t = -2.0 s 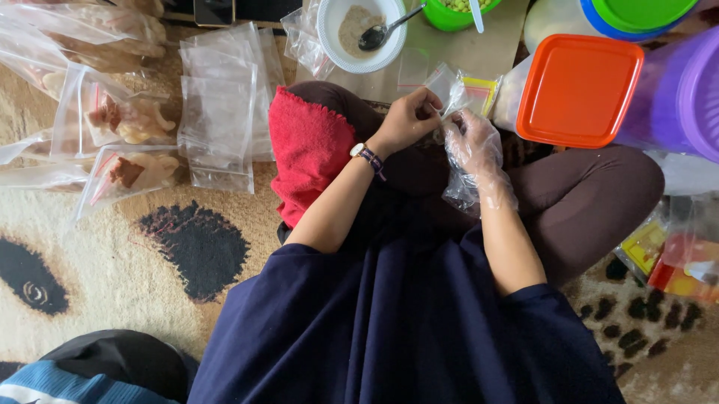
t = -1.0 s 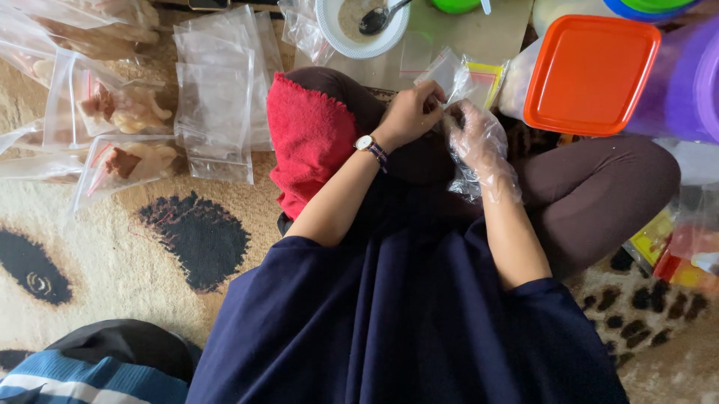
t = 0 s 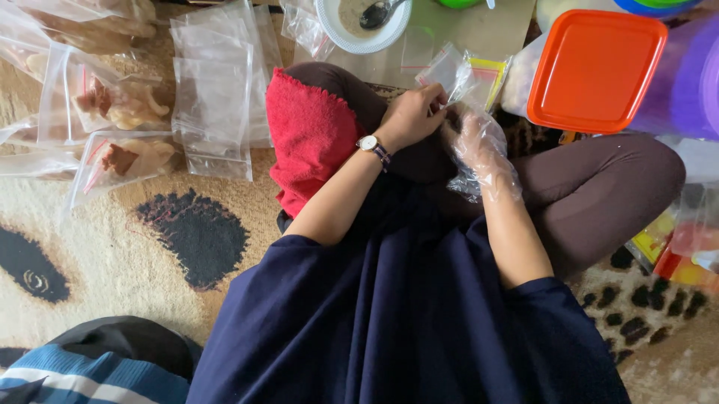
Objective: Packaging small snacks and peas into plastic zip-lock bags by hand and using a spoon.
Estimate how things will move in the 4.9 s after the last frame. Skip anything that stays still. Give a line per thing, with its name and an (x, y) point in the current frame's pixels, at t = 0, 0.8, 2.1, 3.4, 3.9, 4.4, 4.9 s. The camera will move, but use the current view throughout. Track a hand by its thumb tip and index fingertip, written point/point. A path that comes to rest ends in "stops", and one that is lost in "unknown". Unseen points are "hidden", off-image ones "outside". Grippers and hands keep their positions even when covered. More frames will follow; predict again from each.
right hand: (432, 114)/(447, 105) (435, 122)/(445, 109) (436, 129)/(439, 113) (441, 117)/(450, 106) (428, 133)/(444, 113) (426, 127)/(442, 107) (435, 132)/(439, 118)

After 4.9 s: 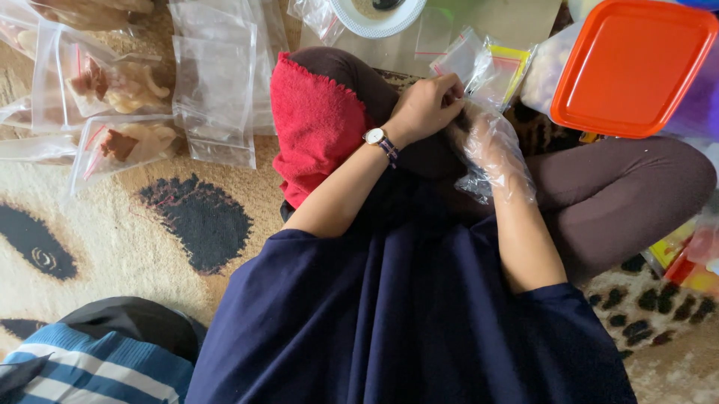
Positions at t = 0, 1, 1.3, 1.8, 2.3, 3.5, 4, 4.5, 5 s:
small clear zip-lock bag: (463, 97) (462, 98) (462, 94) (457, 91) (460, 89) (473, 74) stops
left hand: (459, 105)/(457, 98) (461, 108)/(456, 97) (459, 96)/(458, 92) (456, 74)/(453, 74) (464, 80)/(457, 77) (473, 71)/(464, 68) (470, 78)/(468, 65) stops
right hand: (450, 124)/(455, 109) (449, 123)/(455, 105) (462, 114)/(459, 96) (461, 96)/(463, 90) (457, 93)/(463, 85) (466, 84)/(470, 71) (468, 80)/(467, 70) (474, 73)/(469, 71) (476, 79)/(470, 79)

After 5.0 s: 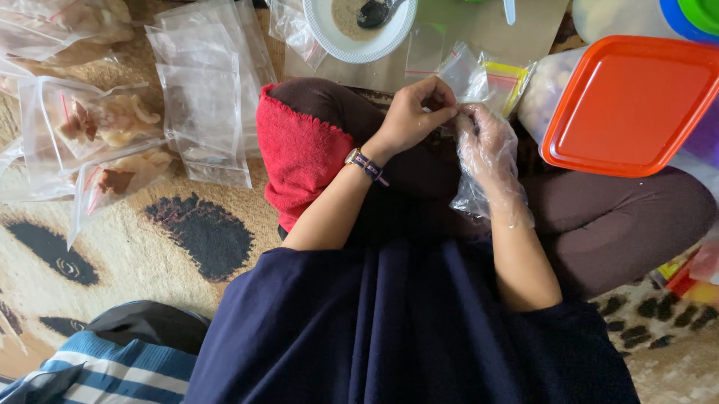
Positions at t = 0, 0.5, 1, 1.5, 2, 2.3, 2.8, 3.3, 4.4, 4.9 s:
small clear zip-lock bag: (456, 112) (455, 112) (454, 112) (455, 113) (454, 113) (454, 113) (455, 114) (455, 115) (445, 129) (444, 132)
left hand: (453, 110)/(453, 101) (452, 109)/(451, 100) (452, 110)/(451, 102) (451, 112)/(451, 103) (452, 115)/(451, 106) (452, 116)/(452, 107) (451, 117)/(451, 108) (449, 112)/(450, 104) (444, 123)/(440, 116) (443, 133)/(439, 126)
right hand: (461, 114)/(455, 113) (451, 120)/(452, 112) (453, 119)/(451, 110) (453, 120)/(452, 111) (451, 120)/(452, 110) (454, 120)/(453, 111) (451, 121)/(453, 114) (448, 118)/(450, 107) (444, 131)/(446, 126) (439, 132)/(451, 123)

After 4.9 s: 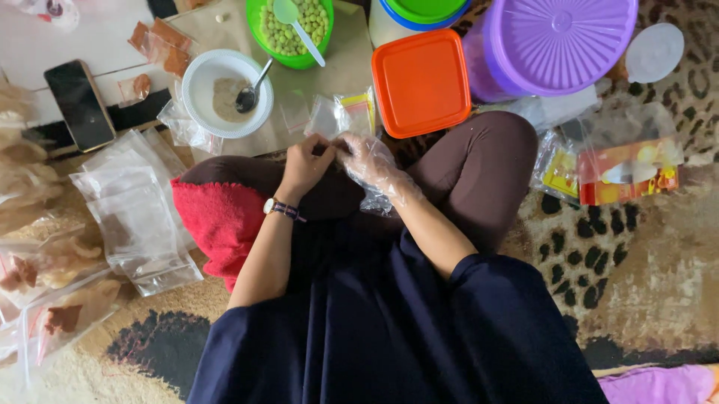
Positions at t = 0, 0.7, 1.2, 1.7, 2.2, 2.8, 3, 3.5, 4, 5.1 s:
small clear zip-lock bag: (334, 148) (335, 146) (337, 147) (337, 145) (333, 145) (329, 147) (330, 151) (331, 162) (332, 166) (329, 143)
round green lid: (426, 7) (426, 7) (426, 7) (426, 7) (426, 7) (426, 7) (426, 7) (426, 7) (426, 7) outside
left hand: (334, 149)/(329, 147) (335, 155)/(328, 156) (348, 168)/(340, 135) (349, 161)/(338, 128) (345, 156)/(334, 130) (344, 158)/(335, 135) (345, 158)/(336, 140) (347, 170)/(338, 151) (341, 172)/(339, 159) (340, 148)/(339, 139)
right hand: (330, 150)/(334, 139) (338, 145)/(339, 140) (345, 143)/(344, 142) (343, 136)/(342, 134) (344, 136)/(340, 130) (341, 135)/(340, 128) (342, 137)/(341, 130) (342, 157)/(337, 148) (343, 162)/(340, 153) (390, 37)/outside

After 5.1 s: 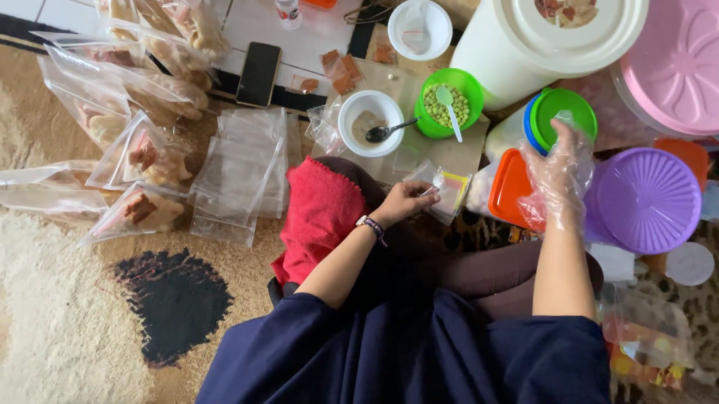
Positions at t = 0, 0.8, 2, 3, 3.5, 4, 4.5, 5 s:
small clear zip-lock bag: (428, 192) (425, 187) (428, 186) (351, 153) (360, 154) stops
round green lid: (564, 119) (564, 111) (540, 106) (447, 85) stops
large white bucket lid: (568, 16) (568, 16) (568, 16) (568, 16) outside outside outside outside
left hand: (436, 200)/(436, 193) (432, 194)/(432, 189) (436, 194)/(433, 186) (366, 155)/(352, 139) (371, 156)/(359, 139) (370, 151)/(353, 134) (370, 152)/(355, 136) (374, 153)/(359, 135)
right hand: (525, 144)/(553, 119) (542, 137)/(567, 118) (527, 140)/(529, 115) (420, 116)/(426, 101) (505, 60)/(521, 39) (601, 21)/outside (504, 51)/(518, 28) (426, 118)/(433, 89)

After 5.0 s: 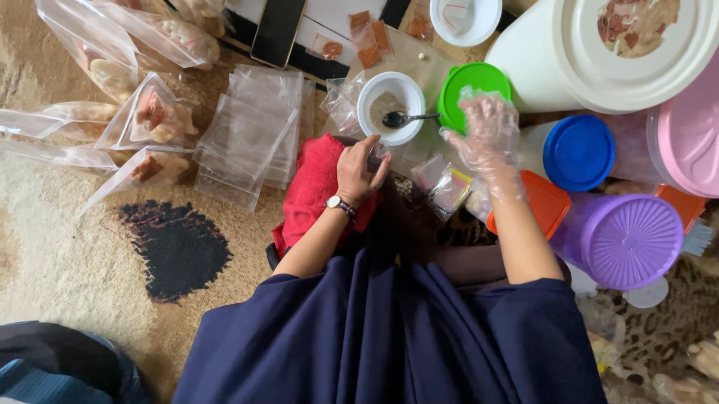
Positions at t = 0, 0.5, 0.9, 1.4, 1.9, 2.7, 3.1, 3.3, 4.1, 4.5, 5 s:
small clear zip-lock bag: (379, 154) (379, 155) (380, 155) (382, 155) (380, 155) (381, 156) (382, 154) (383, 152) (443, 99) (471, 77) (476, 88)
round green lid: (475, 94) (484, 96) (488, 75) (577, 141) (583, 151) stops
white plastic spoon: (496, 133) (496, 133) (496, 133) (496, 133) (496, 133) (490, 104) (492, 102) (479, 114) (500, 118) (518, 96) (526, 89)
left hand: (390, 158)/(378, 136) (391, 159)/(380, 138) (391, 159)/(381, 139) (391, 157)/(382, 142) (391, 157)/(382, 141) (392, 156)/(384, 140) (392, 156)/(384, 137) (393, 157)/(383, 137) (458, 105)/(455, 78) (475, 88)/(477, 59) (483, 99)/(489, 71)
right hand: (450, 129)/(465, 101) (465, 133)/(472, 128) (499, 109)/(504, 99) (605, 179)/(611, 174) (551, 185)/(566, 171) (499, 124)/(497, 126) (498, 113)/(497, 109) (490, 123)/(485, 123) (506, 143)/(502, 141) (533, 140)/(525, 132) (554, 124)/(541, 121)

